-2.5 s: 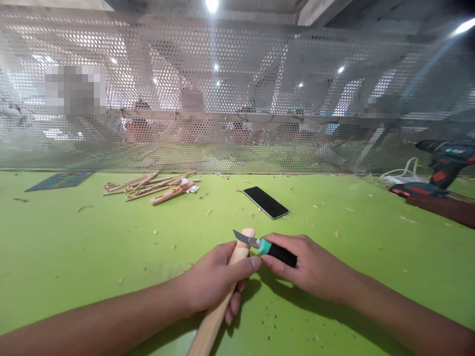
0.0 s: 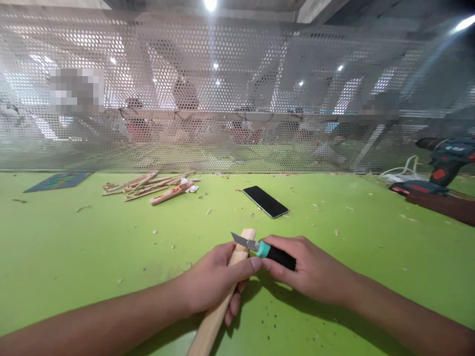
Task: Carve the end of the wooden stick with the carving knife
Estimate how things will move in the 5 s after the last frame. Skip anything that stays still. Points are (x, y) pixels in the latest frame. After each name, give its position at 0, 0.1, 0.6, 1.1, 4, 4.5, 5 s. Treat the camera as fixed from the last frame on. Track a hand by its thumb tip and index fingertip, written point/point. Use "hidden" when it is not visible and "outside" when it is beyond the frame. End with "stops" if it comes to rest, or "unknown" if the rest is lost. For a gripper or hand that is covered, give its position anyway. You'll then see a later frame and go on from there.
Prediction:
black and teal utility knife: (270, 252) (270, 252) (270, 254) (270, 254) hidden (287, 228) (274, 252)

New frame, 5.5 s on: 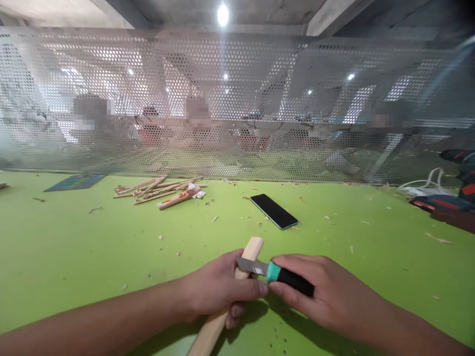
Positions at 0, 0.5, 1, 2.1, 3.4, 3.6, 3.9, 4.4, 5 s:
flat pale wooden stick: (218, 318) (217, 322) (219, 325) (217, 328) (211, 333) (212, 331) (210, 335) stops
black and teal utility knife: (281, 274) (285, 254) (282, 274) (288, 255) (287, 260) (284, 275) (286, 262) (285, 259) (289, 262)
left hand: (281, 294)/(261, 280) (274, 270)/(257, 279) (280, 279)/(261, 279) (275, 277)/(260, 282) (276, 275)/(262, 284) (275, 279)/(261, 286) (274, 278)/(262, 286) (274, 283)/(262, 289) (278, 288)/(263, 295)
right hand: (271, 285)/(282, 289) (277, 258)/(283, 269) (270, 284)/(283, 294) (276, 262)/(288, 275) (276, 268)/(292, 279) (274, 285)/(289, 295) (277, 270)/(290, 281) (273, 265)/(285, 277) (281, 268)/(291, 280)

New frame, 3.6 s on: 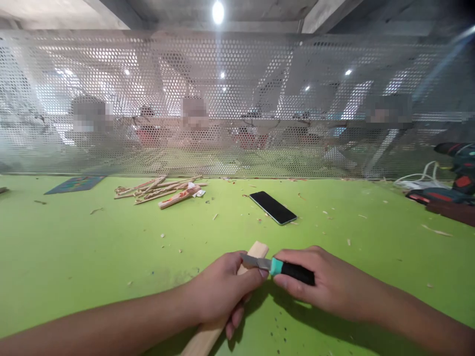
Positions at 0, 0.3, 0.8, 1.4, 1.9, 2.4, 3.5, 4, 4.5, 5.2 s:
flat pale wooden stick: (215, 323) (213, 327) (212, 328) (213, 328) (212, 329) (210, 328) (214, 320) (213, 324) (232, 303) (229, 294)
black and teal utility knife: (284, 268) (285, 256) (285, 253) (288, 256) (286, 254) (284, 258) (284, 250) (283, 250) (282, 256) (278, 258)
left hand: (274, 272)/(262, 279) (273, 271)/(262, 280) (274, 276)/(263, 283) (278, 280)/(264, 288) (278, 281)/(259, 287) (278, 281)/(260, 289) (277, 278)/(259, 285) (274, 279)/(259, 284) (271, 279)/(259, 283) (261, 259)/(258, 265)
right hand: (274, 278)/(289, 287) (276, 264)/(289, 274) (273, 259)/(285, 270) (281, 262)/(290, 273) (276, 257)/(273, 261) (272, 262)/(280, 277) (276, 256)/(283, 266) (272, 255)/(281, 266) (278, 252)/(277, 265) (269, 265)/(270, 264)

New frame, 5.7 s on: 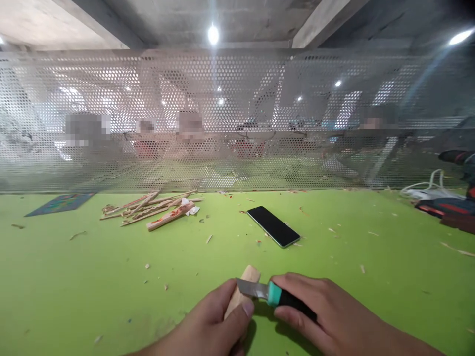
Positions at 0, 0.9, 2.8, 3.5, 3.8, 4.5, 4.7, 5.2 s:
flat pale wooden stick: (223, 338) (230, 347) (229, 343) (193, 346) (200, 355) outside outside outside
black and teal utility knife: (283, 297) (285, 292) (282, 295) (284, 285) (286, 275) (294, 275) (295, 279) (269, 279)
left hand: (260, 297)/(256, 310) (263, 304)/(259, 331) (264, 307)/(249, 332) (247, 313)/(252, 316) (244, 334)/(251, 326) (245, 274)/(262, 314) (249, 284)/(270, 326) (242, 333)/(250, 329)
right hand: (272, 309)/(276, 309) (271, 302)/(279, 308) (272, 299)/(268, 303) (272, 284)/(279, 306) (271, 274)/(275, 294) (271, 252)/(274, 288) (270, 254)/(274, 293) (251, 256)/(276, 312)

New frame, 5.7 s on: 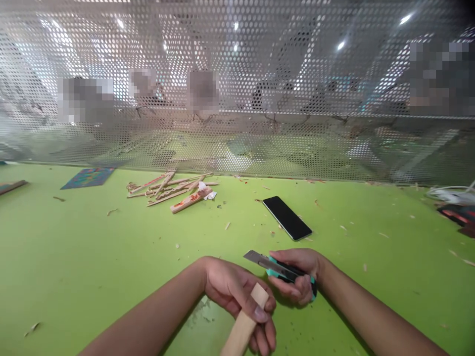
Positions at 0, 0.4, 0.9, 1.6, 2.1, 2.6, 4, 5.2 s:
flat pale wooden stick: (239, 338) (231, 335) (230, 336) (244, 332) (243, 351) outside (224, 320) (212, 316)
black and teal utility knife: (281, 270) (282, 278) (285, 278) (289, 277) (285, 278) (280, 260) (282, 286) (284, 269)
left hand: (261, 317)/(261, 315) (251, 321)/(256, 313) (239, 326)/(260, 312) (248, 304)/(262, 298) (250, 299)/(264, 299) (252, 294)/(266, 294) (257, 296)/(254, 294) (263, 285)/(251, 283)
right hand: (268, 250)/(297, 293) (274, 259)/(302, 301) (277, 261)/(306, 301) (283, 257)/(313, 299) (279, 260)/(309, 298) (267, 238)/(278, 277) (269, 294)/(284, 302) (271, 270)/(282, 286)

